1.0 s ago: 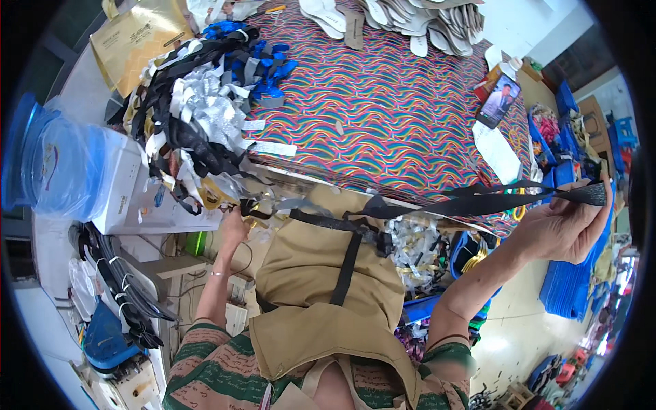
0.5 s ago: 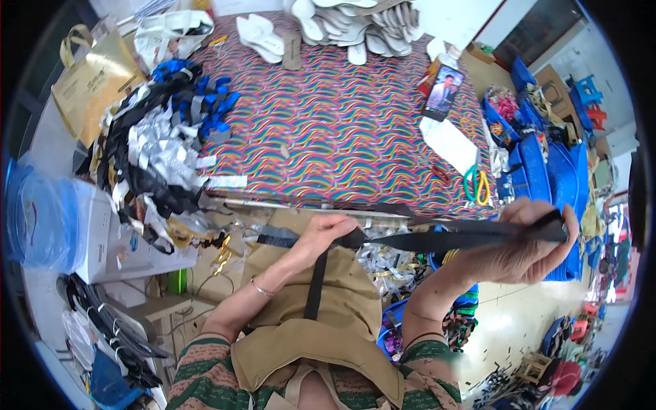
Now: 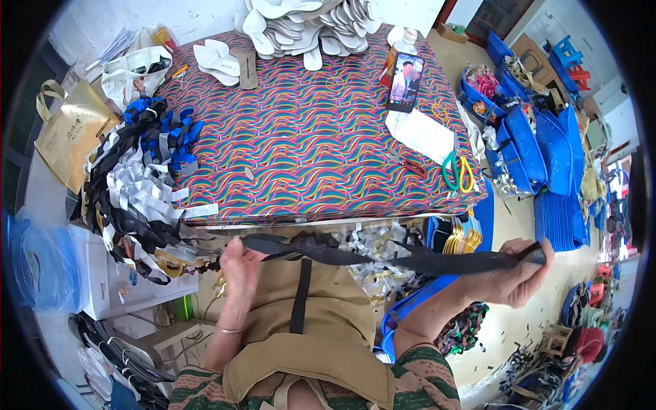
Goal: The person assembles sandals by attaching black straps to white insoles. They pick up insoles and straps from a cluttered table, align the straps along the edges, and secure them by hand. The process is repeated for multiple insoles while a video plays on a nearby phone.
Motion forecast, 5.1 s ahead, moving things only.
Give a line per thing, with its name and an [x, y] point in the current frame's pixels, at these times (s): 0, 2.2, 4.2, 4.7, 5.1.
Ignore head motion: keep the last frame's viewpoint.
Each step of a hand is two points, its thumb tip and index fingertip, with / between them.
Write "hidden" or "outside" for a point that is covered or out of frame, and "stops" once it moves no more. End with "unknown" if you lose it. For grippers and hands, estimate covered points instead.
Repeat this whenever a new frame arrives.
long black strap: [420, 262] [444, 235] [453, 257] [476, 207] [473, 249]
left hand: [233, 237]/[245, 239] [303, 257]/[299, 256] [299, 245]/[299, 238] [325, 251]/[329, 235] [370, 255]/[377, 230]

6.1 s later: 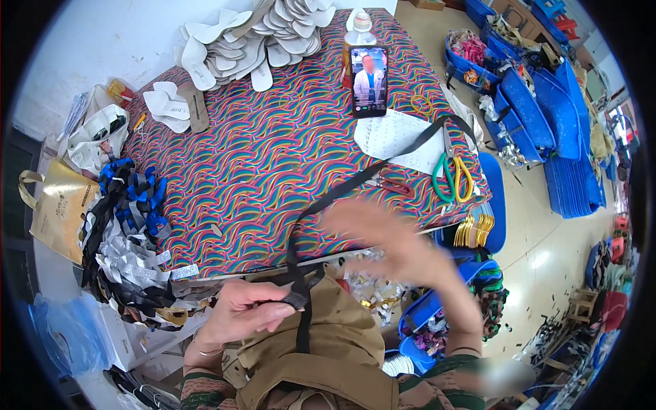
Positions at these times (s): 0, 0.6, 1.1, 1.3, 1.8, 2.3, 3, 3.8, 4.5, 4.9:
long black strap: [343, 189] [398, 254] [357, 255] [296, 286] [283, 287] [283, 271] [288, 255] [283, 225] [282, 219] [282, 218]
white insole with brown underside: [197, 109] [197, 109] [197, 109] [197, 109] [197, 109] [197, 109] [197, 109] [197, 109] [156, 109] [168, 105]
left hand: [283, 308]/[291, 304] [268, 285]/[268, 295] [296, 275]/[294, 282] [298, 287]/[299, 291] [264, 278]/[265, 274] [256, 255]/[258, 249] [279, 265]/[280, 248] [193, 116]/[185, 113] [156, 108]/[161, 107] [167, 113]/[166, 112]
right hand: [355, 255]/[342, 218] [495, 223]/[490, 198] [413, 286]/[419, 246] [320, 292]/[313, 271] [308, 292]/[305, 288] [306, 287]/[300, 279] [283, 255]/[282, 243] [262, 162]/[260, 164] [262, 168]/[261, 168] [262, 169]/[260, 169]

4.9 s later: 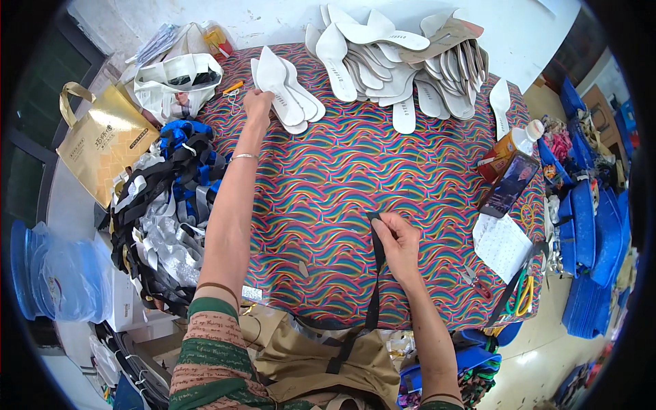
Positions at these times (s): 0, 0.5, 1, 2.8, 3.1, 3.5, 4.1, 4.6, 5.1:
long black strap: [377, 282] [380, 280] [378, 281] [456, 404] [450, 359] [421, 349] [421, 349] [416, 358] [411, 339]
white pointed insole with pink-tipped underside: [335, 61] [335, 61] [336, 60] [332, 308] [382, 349] [388, 364] [390, 362] [393, 366] [398, 359]
small stack of white insoles: [291, 97] [312, 178] stops
white insole with brown underside: [278, 88] [296, 165] [297, 172] stops
left hand: [271, 95]/[269, 92] [286, 162]/[286, 144] [337, 68]/[329, 64] [335, 286]/[338, 276] [385, 328]/[391, 318] [390, 341]/[396, 332] [395, 342]/[398, 331] [399, 348]/[402, 336] [403, 336]/[407, 328]
right hand: [376, 223]/[373, 221] [387, 214]/[383, 215] [381, 218]/[378, 217] outside [455, 352]/[455, 349] [426, 344]/[431, 333] [420, 346]/[427, 339] [427, 350]/[423, 347] [406, 343]/[405, 329]

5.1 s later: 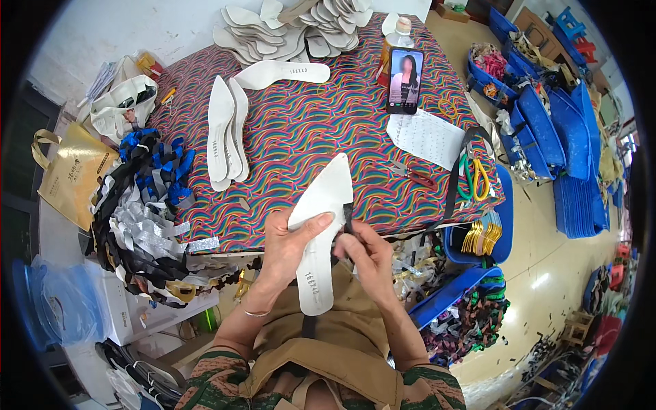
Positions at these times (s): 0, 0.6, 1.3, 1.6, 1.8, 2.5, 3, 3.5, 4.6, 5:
long black strap: [346, 228] [352, 234] [342, 209] [338, 206] [345, 211] [339, 259] [331, 227] [332, 239] [349, 229] [334, 252]
white pointed insole with pink-tipped underside: [321, 231] [330, 234] [320, 211] [314, 204] [321, 208] [334, 219] [289, 177] [266, 180] [280, 204] [303, 252]
left hand: [327, 216]/[332, 212] [338, 219]/[344, 212] [319, 218]/[331, 212] [314, 212]/[331, 216] [323, 217]/[340, 224] [345, 245]/[351, 230] [316, 190]/[320, 181] [277, 173]/[290, 173] [328, 267]/[330, 250] [312, 274]/[310, 254]
right hand: [347, 237]/[343, 224] [342, 256]/[337, 251] [334, 234]/[334, 227] [329, 263]/[332, 257] [341, 248]/[343, 231] [340, 228]/[343, 212] [354, 245]/[351, 222] [351, 271]/[349, 249] [356, 247]/[355, 232] [346, 269]/[342, 242]

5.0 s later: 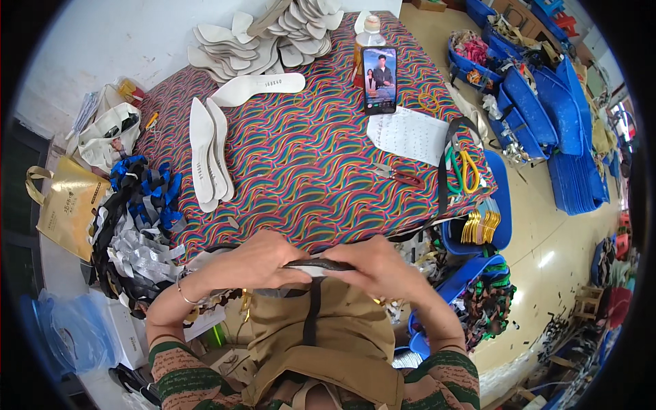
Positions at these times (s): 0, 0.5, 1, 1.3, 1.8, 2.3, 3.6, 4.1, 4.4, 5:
long black strap: [323, 263] [338, 252] [315, 230] [324, 257] [343, 244] [335, 237] [362, 159] [342, 175] [354, 180] [361, 177]
white pointed insole with pink-tipped underside: [292, 266] [298, 268] [303, 258] [299, 256] [298, 249] [272, 217] [267, 217] [260, 225] [260, 233] [268, 238]
red-handled thread snips: [398, 175] [398, 175] [398, 175] [398, 175] [398, 175] [398, 175] [405, 183] [355, 226] [312, 247] [303, 224]
left hand: [304, 287]/[300, 266] [323, 276]/[325, 273] [306, 224]/[323, 215] [290, 203]/[310, 206] [324, 245]/[335, 228] [278, 187]/[292, 193] [250, 186]/[258, 188] [254, 193]/[263, 192] [249, 203]/[257, 201] [253, 208]/[262, 206]
right hand: [335, 280]/[328, 254] [377, 257]/[379, 250] [328, 261]/[329, 252] [330, 272]/[332, 263] [325, 248]/[329, 231] [348, 263]/[347, 245] [412, 196]/[408, 187] [360, 237]/[346, 229] [322, 239]/[299, 232] [312, 234]/[306, 227]

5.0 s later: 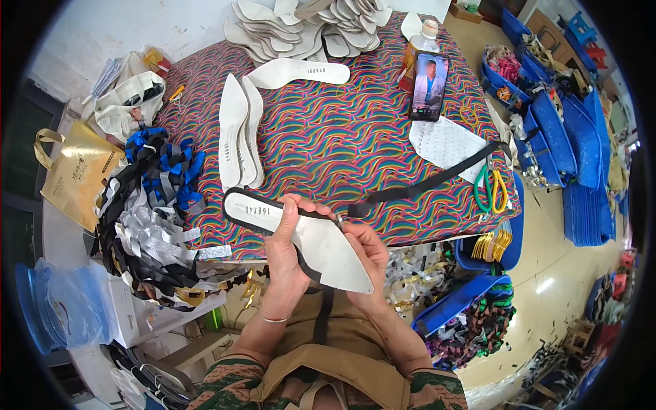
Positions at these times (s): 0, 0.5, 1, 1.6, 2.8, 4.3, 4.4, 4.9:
white pointed insole with pink-tipped underside: [302, 236] [299, 236] [305, 240] [339, 256] [345, 268] [247, 262] [241, 262] [204, 131]
red-handled thread snips: [341, 225] [368, 260] hidden hidden [389, 183] [277, 160] [267, 156] hidden
left hand: [291, 202]/[299, 201] [316, 217]/[322, 210] [335, 231]/[351, 224] [362, 262]/[368, 249] [334, 269]/[378, 284] [260, 230]/[261, 223] [247, 226]/[249, 220] [208, 147]/[213, 142]
right hand: [348, 236]/[342, 228] [370, 254]/[365, 242] [349, 248]/[364, 260] [364, 224]/[367, 235] [378, 177]/[359, 189] [272, 167]/[268, 181] [266, 164]/[262, 183] [251, 157]/[264, 152]

